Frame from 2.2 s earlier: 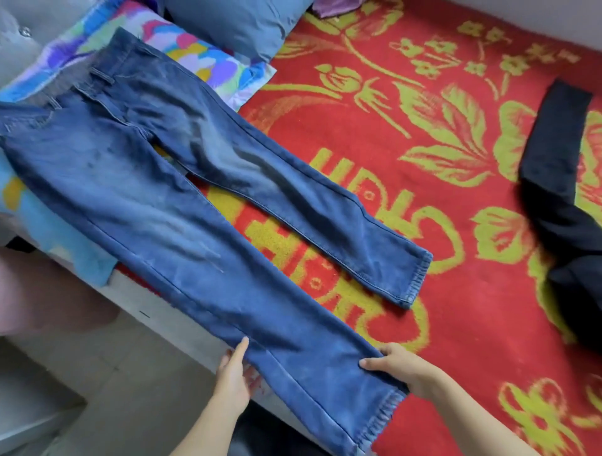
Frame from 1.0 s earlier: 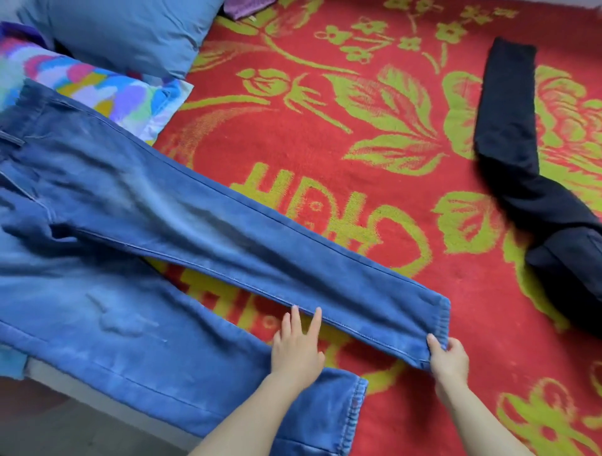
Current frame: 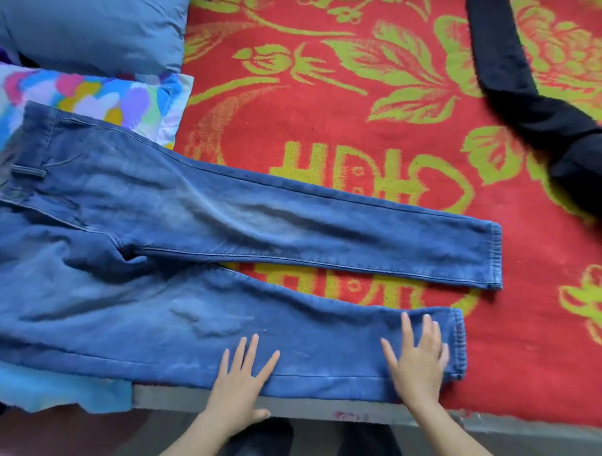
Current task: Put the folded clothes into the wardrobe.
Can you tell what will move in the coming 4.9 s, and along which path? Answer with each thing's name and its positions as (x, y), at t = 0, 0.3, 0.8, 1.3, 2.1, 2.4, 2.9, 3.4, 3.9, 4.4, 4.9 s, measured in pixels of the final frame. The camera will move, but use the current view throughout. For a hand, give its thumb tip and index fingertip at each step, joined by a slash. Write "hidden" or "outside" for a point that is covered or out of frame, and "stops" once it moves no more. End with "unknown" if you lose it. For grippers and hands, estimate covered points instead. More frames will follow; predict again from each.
blue jeans: (198, 277) (202, 273) (217, 276) (218, 278) (221, 274) (229, 255) (288, 236) (289, 244) (267, 227) stops
left hand: (265, 450)/(270, 348) (254, 410)/(291, 356) (318, 439)/(328, 360) outside/(288, 399) (238, 359)/(236, 358) (249, 282)/(249, 271) (273, 184)/(279, 184) (279, 189)/(281, 184) (265, 246)/(258, 222) (144, 295)/(128, 279) outside
right hand: (382, 333)/(401, 314) (440, 341)/(446, 350) (504, 357)/(528, 344) outside/(428, 388) (509, 386)/(503, 380) (531, 325)/(525, 310) (514, 235)/(509, 218) (400, 242)/(409, 231) (397, 242)/(400, 217) (330, 277)/(311, 232) (205, 243)/(200, 204)

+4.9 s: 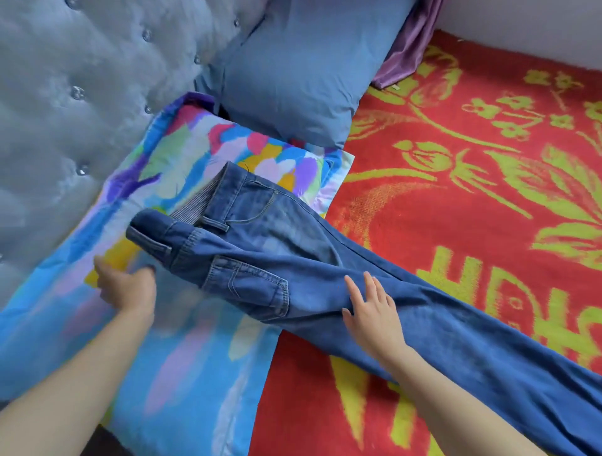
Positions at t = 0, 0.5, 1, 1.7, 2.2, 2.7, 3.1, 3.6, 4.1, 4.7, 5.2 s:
blue jeans: (376, 306) (368, 323) (380, 312) (381, 309) (381, 309) (381, 309) (390, 321) (551, 382) (532, 386) (532, 386) (516, 378)
left hand: (147, 268)/(95, 260) (186, 226)/(189, 198) (227, 178)/(206, 148) (277, 223)/(276, 197) (338, 383)/(350, 329) outside/(493, 401) (507, 441)/(526, 401) outside/(545, 416) outside/(469, 427) (342, 344)/(337, 301) (315, 280)/(306, 267)
right hand: (347, 339)/(350, 295) (332, 285)/(336, 266) (374, 284)/(392, 264) (399, 296)/(417, 272) (493, 391)/(523, 378) outside outside outside outside (426, 447)/(424, 397) (400, 395)/(403, 349)

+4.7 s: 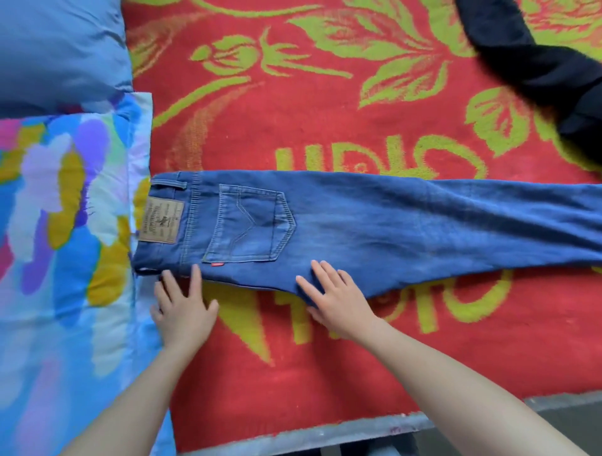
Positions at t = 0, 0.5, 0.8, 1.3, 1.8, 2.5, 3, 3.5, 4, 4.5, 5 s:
blue jeans: (395, 230) (380, 233) (385, 232) (386, 228) (440, 231) (439, 228) (513, 214) (544, 228) (544, 228) (580, 224) outside
left hand: (214, 295)/(189, 260) (165, 251)/(153, 243) (166, 247)/(160, 234) (253, 186)/(239, 164) (346, 246)/(315, 217) (346, 237)/(339, 223) (593, 219)/(579, 166) (456, 273)/(437, 259) (460, 252)/(435, 239) outside/(591, 211) outside
right hand: (320, 332)/(309, 293) (291, 304)/(279, 264) (287, 301)/(281, 264) (316, 294)/(322, 268) (451, 273)/(459, 259) (420, 260)/(408, 244) (501, 293)/(489, 289) (572, 330)/(573, 318) (579, 264)/(595, 242) (594, 266)/(571, 250) outside

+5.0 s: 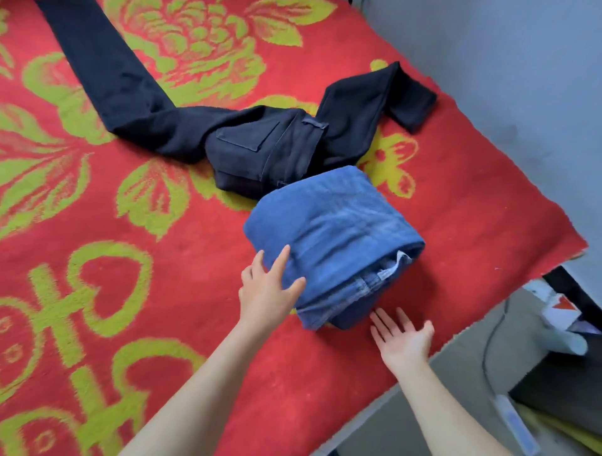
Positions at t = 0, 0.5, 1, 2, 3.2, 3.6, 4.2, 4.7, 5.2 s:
left hand: (302, 275)/(286, 241) (314, 279)/(307, 247) (300, 239)/(287, 233) (297, 270)/(323, 262) unknown
right hand: (423, 315)/(393, 305) (350, 279)/(344, 252) (351, 272)/(345, 248) (360, 336)/(338, 287) unknown

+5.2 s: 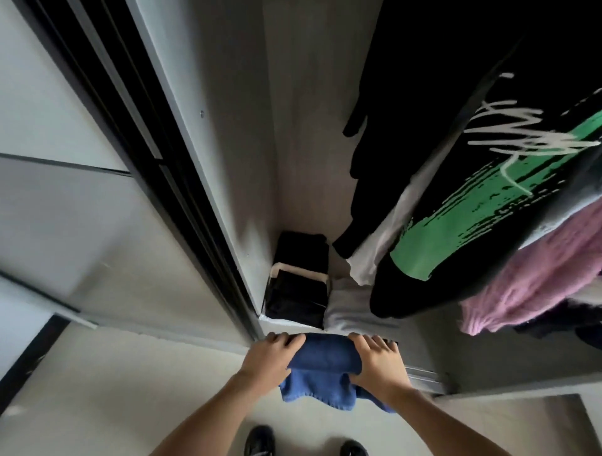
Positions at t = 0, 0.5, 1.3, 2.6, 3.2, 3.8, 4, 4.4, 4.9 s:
blue jeans: (325, 367) (337, 300) (344, 275) (360, 347) hidden hidden hidden hidden hidden
left hand: (272, 405)/(295, 351) (319, 309)/(313, 277) (295, 302)/(292, 278) outside unknown
right hand: (348, 402)/(345, 350) (361, 299)/(375, 288) (331, 282)/(338, 272) outside unknown

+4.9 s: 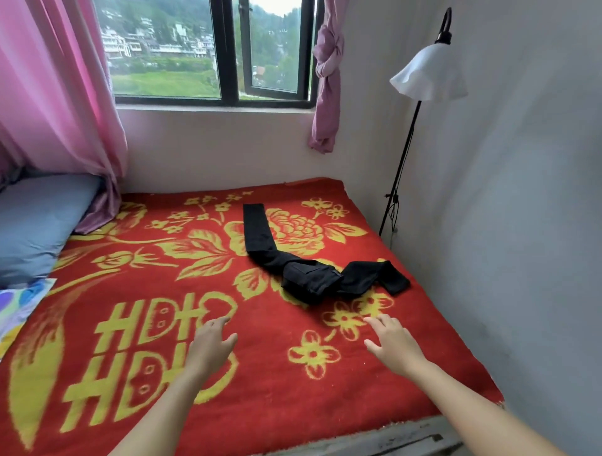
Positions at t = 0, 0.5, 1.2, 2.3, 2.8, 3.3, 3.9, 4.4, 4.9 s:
black trousers: (309, 278) (309, 278) (309, 278) (310, 260) (297, 252) (287, 286) (281, 287) (262, 253) (284, 199)
left hand: (236, 332)/(228, 314) (242, 312)/(239, 307) (280, 304)/(277, 304) (273, 299)/(267, 293) (298, 269)/(273, 228) (251, 262)/(267, 239) (241, 239)/(255, 231) (190, 228)/(208, 215) (199, 128)/(209, 134)
right hand: (363, 335)/(363, 312) (348, 302)/(354, 291) (323, 287)/(330, 295) (319, 265)/(326, 259) (289, 222)/(287, 220) (311, 246)/(308, 244) (299, 314)/(313, 299) (333, 198)/(327, 190) (338, 76)/(331, 61)

